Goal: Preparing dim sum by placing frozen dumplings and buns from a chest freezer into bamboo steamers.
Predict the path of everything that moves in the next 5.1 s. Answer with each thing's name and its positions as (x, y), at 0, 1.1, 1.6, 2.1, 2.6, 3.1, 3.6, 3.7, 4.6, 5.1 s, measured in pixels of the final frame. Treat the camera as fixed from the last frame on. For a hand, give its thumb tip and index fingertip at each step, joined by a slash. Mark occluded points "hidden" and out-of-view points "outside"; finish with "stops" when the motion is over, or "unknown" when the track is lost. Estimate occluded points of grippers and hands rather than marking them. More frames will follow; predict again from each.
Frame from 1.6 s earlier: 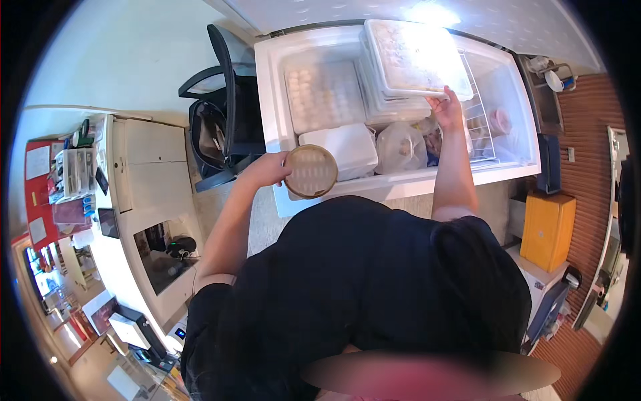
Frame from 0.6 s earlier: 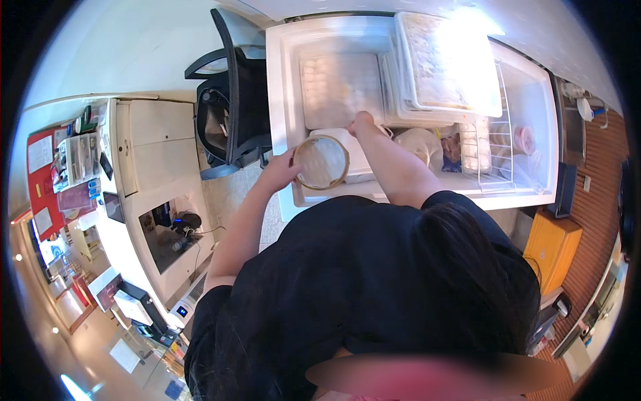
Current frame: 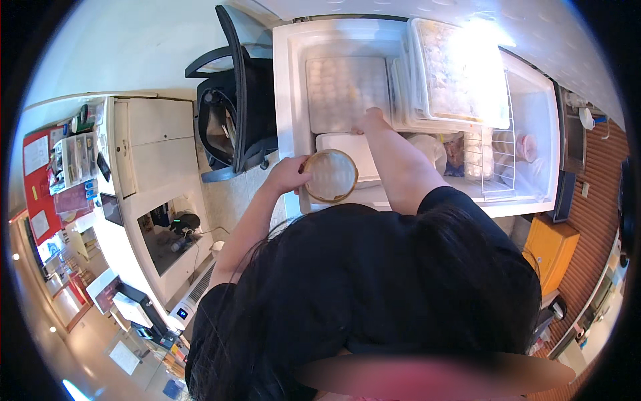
round bamboo steamer: (330, 175) (321, 185) (298, 203) (336, 188) (342, 168) (336, 156) (340, 174) stops
small white lidded tray of buns: (348, 94) (344, 115) (406, 219) (499, 206) (494, 183) (494, 166) (501, 166) stops
left hand: (309, 176)/(314, 161) (300, 180)/(303, 174) (274, 187)/(270, 190) (311, 175)/(308, 172) (317, 163)/(320, 149) (316, 156)/(313, 140) (316, 168)/(319, 149) (316, 169)/(319, 150) (318, 175)/(322, 156) (322, 172)/(326, 154)
right hand: (356, 133)/(364, 125) (373, 112)/(365, 117) (442, 212)/(428, 205) (511, 229)/(504, 223) (505, 206)/(497, 202) (511, 194)/(515, 201) (474, 160)/(481, 148) (452, 153)/(454, 144) (338, 146)/(334, 144) (365, 116)/(362, 119)

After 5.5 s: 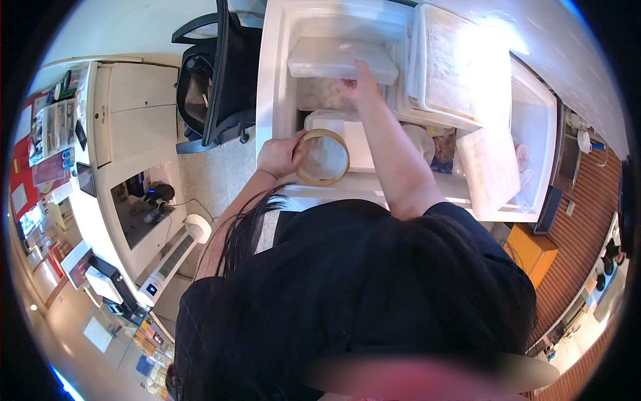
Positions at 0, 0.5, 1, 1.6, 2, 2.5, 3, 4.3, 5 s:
round bamboo steamer: (322, 157) (319, 156) (314, 154) (312, 156) (313, 156) (326, 147) (333, 148) stops
large clear dumpling container: (342, 60) (342, 75) (456, 83) (456, 69) (457, 67) (457, 67) (457, 67) (450, 61) (461, 73)
clear lid with label and yellow sticker: (342, 52) (343, 69) (467, 85) (467, 70) (462, 66) (461, 64) (463, 62) (515, 45) (464, 63)
left hand: (298, 151)/(304, 131) (296, 148)/(301, 132) (291, 147)/(296, 129) (290, 147)/(295, 130) (290, 147)/(296, 130) (306, 145)/(303, 129) (419, 96)/(388, 70) (413, 90)/(395, 71) (417, 105)/(396, 78)
right hand: (356, 59)/(349, 63) (379, 101)/(367, 100) (469, 143)/(461, 125) (478, 115)/(465, 130) (501, 109)/(503, 118) (495, 101)/(497, 116) (493, 100)/(499, 115) (532, 55)/(525, 56) (515, 99)/(513, 97)

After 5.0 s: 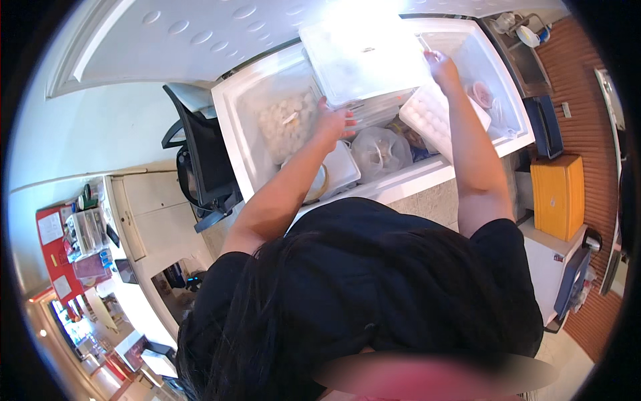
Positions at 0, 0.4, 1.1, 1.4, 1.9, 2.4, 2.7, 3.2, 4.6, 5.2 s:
large clear dumpling container: (367, 63) (361, 62) (370, 56) (353, 57) stops
large clear dumpling container: (288, 123) (288, 123) (288, 123) (288, 123) (288, 123) (294, 123) (291, 123) (293, 127) (287, 132) (369, 78)
clear lid with orange label: (289, 120) (289, 120) (289, 120) (289, 120) (289, 120) (295, 121) (292, 122) (292, 125) (279, 125) (362, 71)
left hand: (347, 109)/(326, 99) (334, 101)/(325, 91) (342, 95)/(340, 92) (298, 166)/(292, 157) (304, 193)/(291, 182) (303, 188)/(290, 174) (302, 186)/(289, 172) (299, 186)/(292, 171) (300, 181)/(294, 172) (296, 178)/(290, 172)
right hand: (424, 50)/(427, 50) (421, 65)/(422, 62) (436, 66)/(434, 64) (327, 134)/(318, 132) (324, 140)/(329, 136) (333, 143)/(339, 140) (329, 138)/(334, 136) (339, 138)/(337, 138) (333, 138)/(326, 145) (425, 107)/(411, 103)

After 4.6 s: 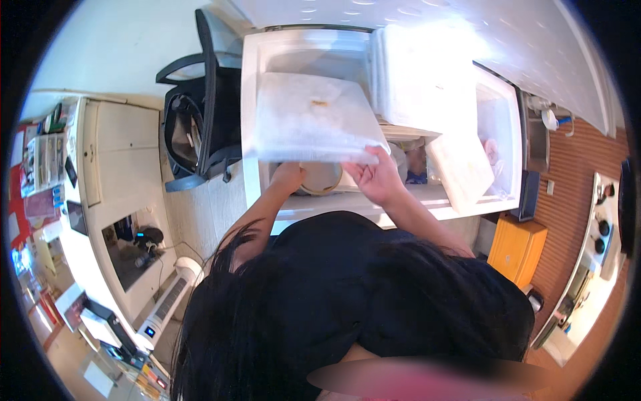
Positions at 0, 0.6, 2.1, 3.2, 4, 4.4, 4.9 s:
round bamboo steamer: (320, 175) (316, 169) (317, 181) (329, 165) stops
large clear dumpling container: (319, 117) (419, 102) (422, 88) (421, 78) (431, 76) (457, 105) (433, 99)
clear lid with orange label: (319, 108) (425, 97) (430, 81) (421, 68) (423, 58) (432, 53) (423, 40)
left hand: (302, 168)/(298, 156) (298, 164)/(293, 155) (296, 179)/(292, 169) (406, 125)/(384, 97) (401, 115)/(376, 95) (423, 112)/(415, 71) (414, 86)/(411, 64)
right hand: (369, 146)/(355, 149) (464, 159)/(452, 148) (315, 161)/(311, 156) (473, 108)/(473, 118) (468, 89)/(466, 97) (490, 81)/(485, 89) (463, 115)/(467, 102)

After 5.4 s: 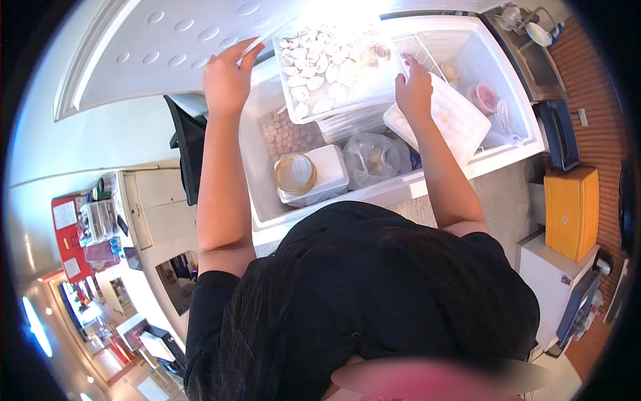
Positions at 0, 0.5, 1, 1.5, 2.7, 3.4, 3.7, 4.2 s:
clear lid with orange label: (285, 25) (288, 36) (296, 40) (296, 38) (260, 56) (253, 72) (255, 69) (266, 71)
frozen white dumpling: (382, 52) (374, 69) (376, 79) (374, 78) hidden hidden hidden hidden
left hand: (256, 49)/(251, 43) (261, 54)/(261, 44) (262, 57)/(264, 46) (262, 56)/(266, 45) (224, 80)/(226, 72) (219, 112)/(215, 109) (220, 110)/(217, 103) (232, 117)/(229, 109)
right hand: (400, 76)/(400, 56) (390, 77)/(378, 62) (399, 80)/(396, 68) (376, 82)/(379, 72) (359, 70)/(345, 54) (337, 89)/(328, 73) (340, 84)/(330, 73) (349, 58)/(335, 46)

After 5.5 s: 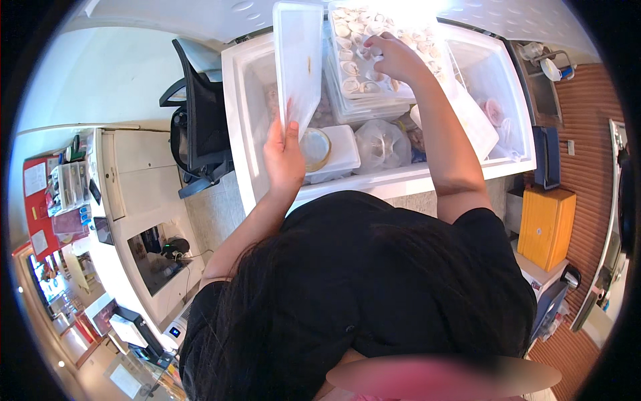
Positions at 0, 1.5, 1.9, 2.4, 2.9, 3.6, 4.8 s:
round bamboo steamer: (314, 149) (310, 149) (313, 139) (294, 118) (303, 118) stops
clear lid with orange label: (299, 65) (272, 99) (258, 110) (283, 105) (302, 115) stops
frozen white dumpling: (376, 53) (307, 114) stops
frozen white dumpling: hidden hidden hidden (366, 53) (366, 48) (293, 114) (293, 114)
left hand: (295, 122)/(290, 101) (266, 149)/(260, 134) (249, 147)/(246, 138) (248, 148)/(251, 141) (264, 151)/(267, 144) stops
right hand: (379, 66)/(371, 45) (319, 135)/(315, 126) (332, 132)/(335, 129) (318, 111)/(321, 108) (363, 52)/(368, 39) (362, 72)/(358, 58) (358, 67)/(352, 59)

